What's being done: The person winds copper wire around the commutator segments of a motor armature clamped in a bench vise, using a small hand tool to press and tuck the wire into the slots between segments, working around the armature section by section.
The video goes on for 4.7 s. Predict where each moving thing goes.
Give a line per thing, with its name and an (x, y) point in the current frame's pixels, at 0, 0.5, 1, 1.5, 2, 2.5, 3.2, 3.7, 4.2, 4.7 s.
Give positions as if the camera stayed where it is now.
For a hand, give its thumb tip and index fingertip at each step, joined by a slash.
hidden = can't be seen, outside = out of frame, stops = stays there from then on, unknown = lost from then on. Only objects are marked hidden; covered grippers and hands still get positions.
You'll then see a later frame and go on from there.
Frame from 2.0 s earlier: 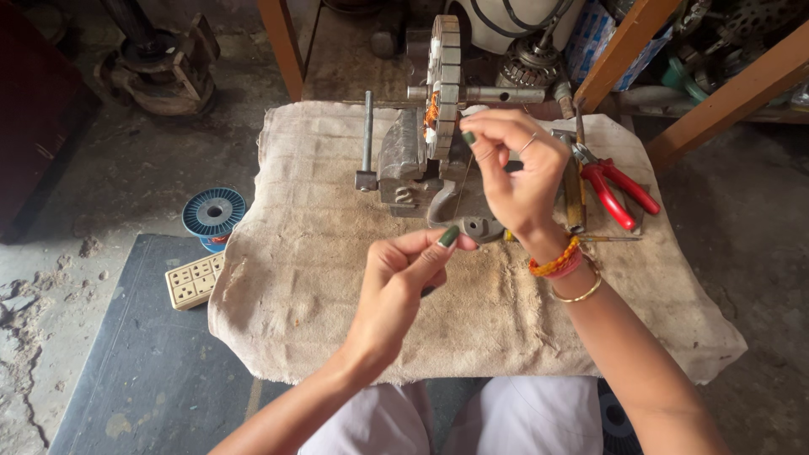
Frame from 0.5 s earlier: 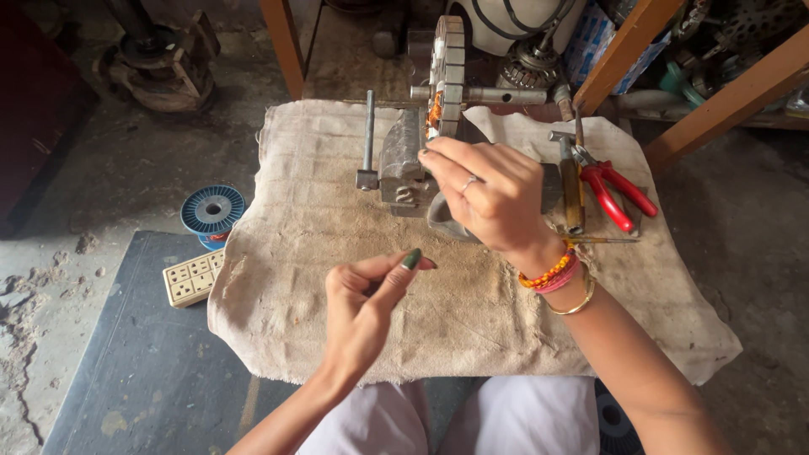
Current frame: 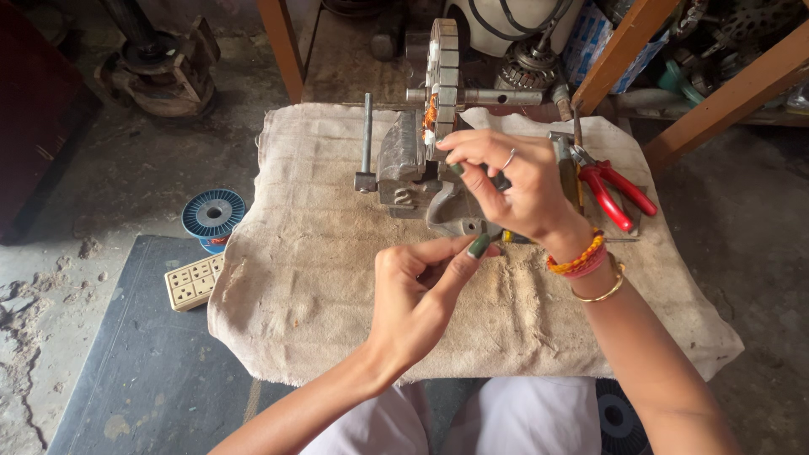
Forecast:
thin copper wire: (470, 202) (478, 196) (477, 190) (470, 192) (472, 172) (466, 130) (418, 100) (414, 148) (451, 167) (475, 157)
left hand: (474, 252)/(489, 248) (491, 243)/(506, 241) (492, 240)/(507, 236) (495, 241)/(509, 240) (477, 220)/(491, 215) (445, 157)/(458, 160) (378, 71)/(385, 74) (372, 182)/(379, 184) (453, 204)/(456, 188) (478, 194)/(481, 179)
right hand: (460, 158)/(456, 157) (466, 145)/(462, 147) (468, 144)/(463, 143) (456, 154)/(452, 153) (470, 135)/(468, 133) (483, 108)/(481, 108) (467, 97)/(465, 94) (471, 134)/(459, 126) (451, 147)/(450, 138) (471, 127)/(468, 121)

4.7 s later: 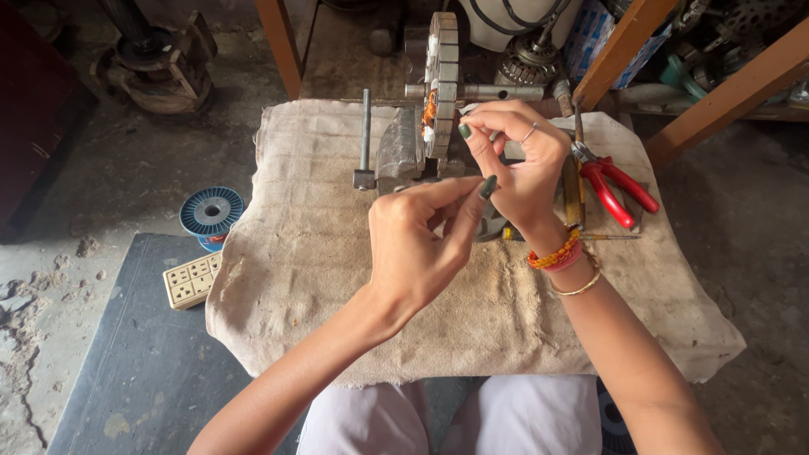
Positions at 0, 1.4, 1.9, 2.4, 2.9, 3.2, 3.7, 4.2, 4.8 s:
thin copper wire: (475, 154) (423, 89) (411, 162) (464, 174) (466, 120) (448, 90) (408, 142) (453, 172) (479, 161)
left hand: (479, 192)/(481, 176) (378, 76)/(391, 73) (389, 202)/(401, 203) (473, 217)/(485, 213) (444, 149)/(457, 137) (410, 78)/(428, 73) (369, 179)/(383, 187) (461, 218)/(477, 223) (488, 215)/(504, 213)
right hand: (471, 124)/(468, 118) (477, 96)/(470, 95) (456, 141)/(437, 136) (458, 133)/(457, 126) (482, 108)/(479, 105) (480, 96)/(475, 92) (475, 125)/(472, 117) (447, 143)/(447, 139) (476, 122)/(471, 115)

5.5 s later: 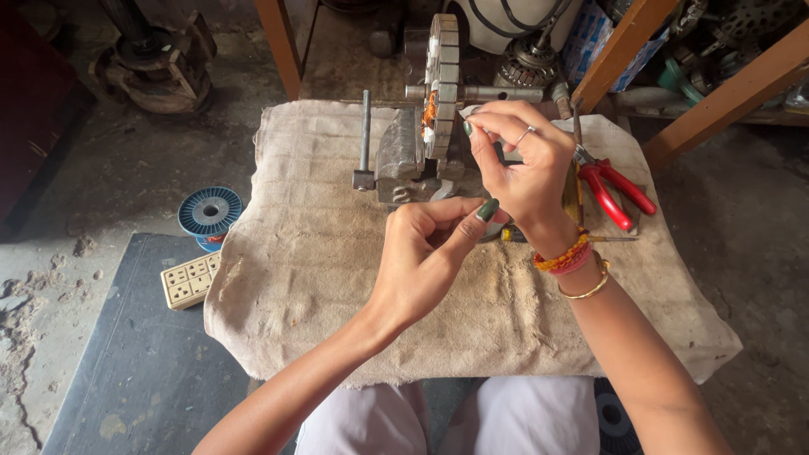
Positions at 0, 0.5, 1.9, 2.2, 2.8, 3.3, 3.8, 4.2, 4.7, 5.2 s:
thin copper wire: (478, 162) (468, 174) (463, 112) (471, 118) (473, 128) (451, 109) (425, 91) (400, 142) (429, 173) (462, 160)
left hand: (485, 215)/(499, 211) (465, 218)/(479, 222) (427, 112)/(429, 116) (420, 141)/(425, 137) (520, 194)/(508, 187) (415, 114)/(430, 122) (386, 81)/(403, 87) (356, 175)/(370, 173) (426, 216)/(432, 198) (462, 197)/(464, 179)
right hand: (475, 128)/(474, 117) (469, 136)/(469, 130) (495, 118)/(495, 114) (511, 123)/(510, 120) (495, 153)/(503, 133) (480, 123)/(476, 123) (464, 96)/(463, 92) (463, 140)/(455, 129) (437, 162)/(432, 152) (461, 131)/(458, 128)

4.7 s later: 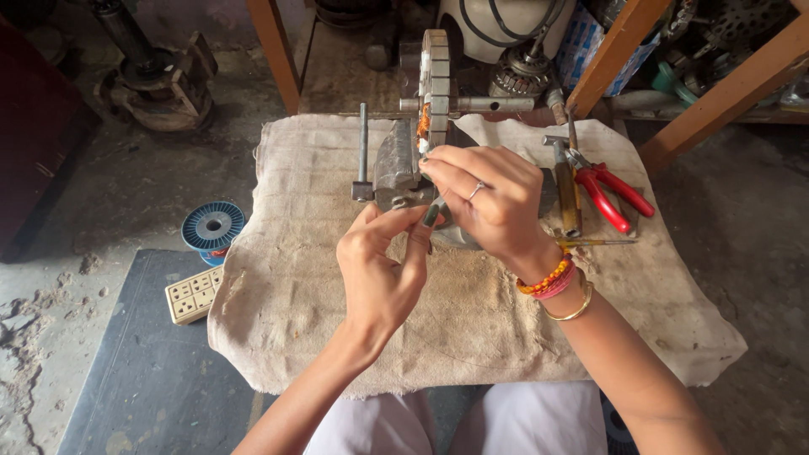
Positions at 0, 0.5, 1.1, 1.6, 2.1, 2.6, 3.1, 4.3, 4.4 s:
thin copper wire: (427, 182) (459, 169) (445, 173) (463, 158) (464, 136) (438, 98) (401, 140) (460, 131) (454, 111)
left hand: (425, 225)/(431, 207) (460, 205)/(461, 188) (455, 213)/(459, 195) (460, 199)/(462, 178) (450, 178)/(450, 160) (415, 83)/(420, 76) (367, 167)/(379, 170) (442, 153)/(448, 136) (422, 111)/(429, 103)
right hand: (434, 172)/(429, 162) (457, 141)/(454, 138) (442, 158)/(431, 147) (467, 139)/(459, 135) (468, 118)/(464, 112) (466, 105)/(460, 102) (475, 123)/(467, 112) (478, 118)/(476, 112) (477, 114)/(474, 109)

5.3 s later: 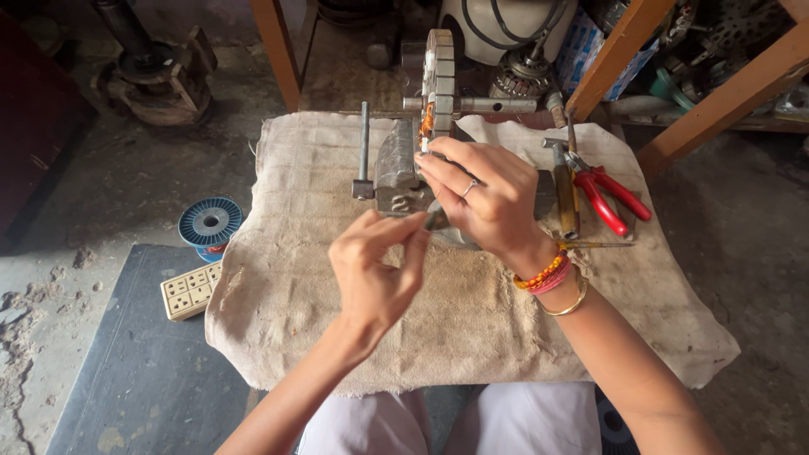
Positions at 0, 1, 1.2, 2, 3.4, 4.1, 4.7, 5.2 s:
thin copper wire: (423, 185) (450, 106) (427, 98) (447, 175) (407, 113) (448, 174) (477, 153) (430, 100)
left hand: (417, 228)/(423, 212) (421, 103)/(425, 95) (396, 85)/(400, 81) (445, 217)/(449, 200) (365, 100)/(372, 98) (453, 213)/(455, 198) (471, 193)/(482, 181) (402, 78)/(399, 67)
right hand: (430, 166)/(427, 158) (469, 111)/(465, 107) (470, 110)/(464, 107) (448, 157)/(448, 149) (466, 116)/(462, 110) (442, 155)/(442, 145) (479, 122)/(475, 116) (475, 109)/(470, 112)

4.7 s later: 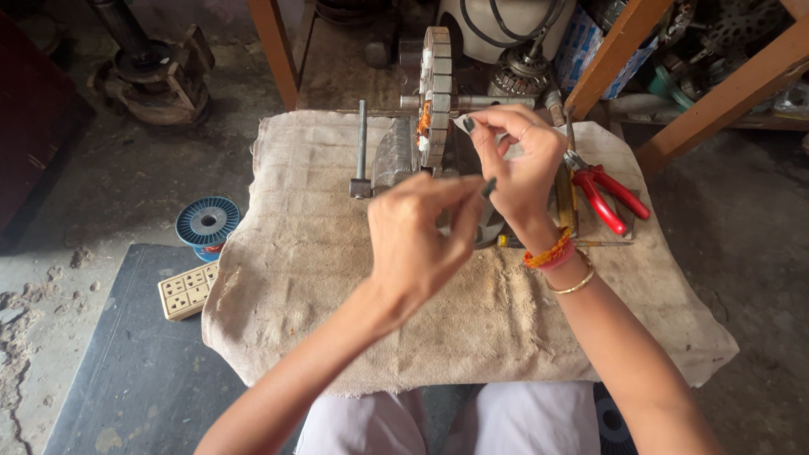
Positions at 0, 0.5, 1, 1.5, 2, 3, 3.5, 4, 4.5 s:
thin copper wire: (475, 152) (428, 98) (406, 168) (459, 181) (484, 164) (399, 156) (448, 174) (461, 140) (423, 110)
left hand: (469, 191)/(480, 179) (399, 76)/(397, 65) (387, 203)/(395, 202) (465, 227)/(471, 210) (483, 214)/(493, 204) (367, 195)/(375, 190) (451, 217)/(457, 200) (443, 172)/(457, 159) (380, 99)/(383, 89)
right hand: (477, 120)/(473, 114) (474, 107)/(469, 110) (464, 141)/(458, 130) (450, 149)/(447, 141) (481, 128)/(477, 121) (462, 145)/(457, 135) (445, 152)/(443, 145) (474, 125)/(471, 115) (469, 114)/(466, 109)

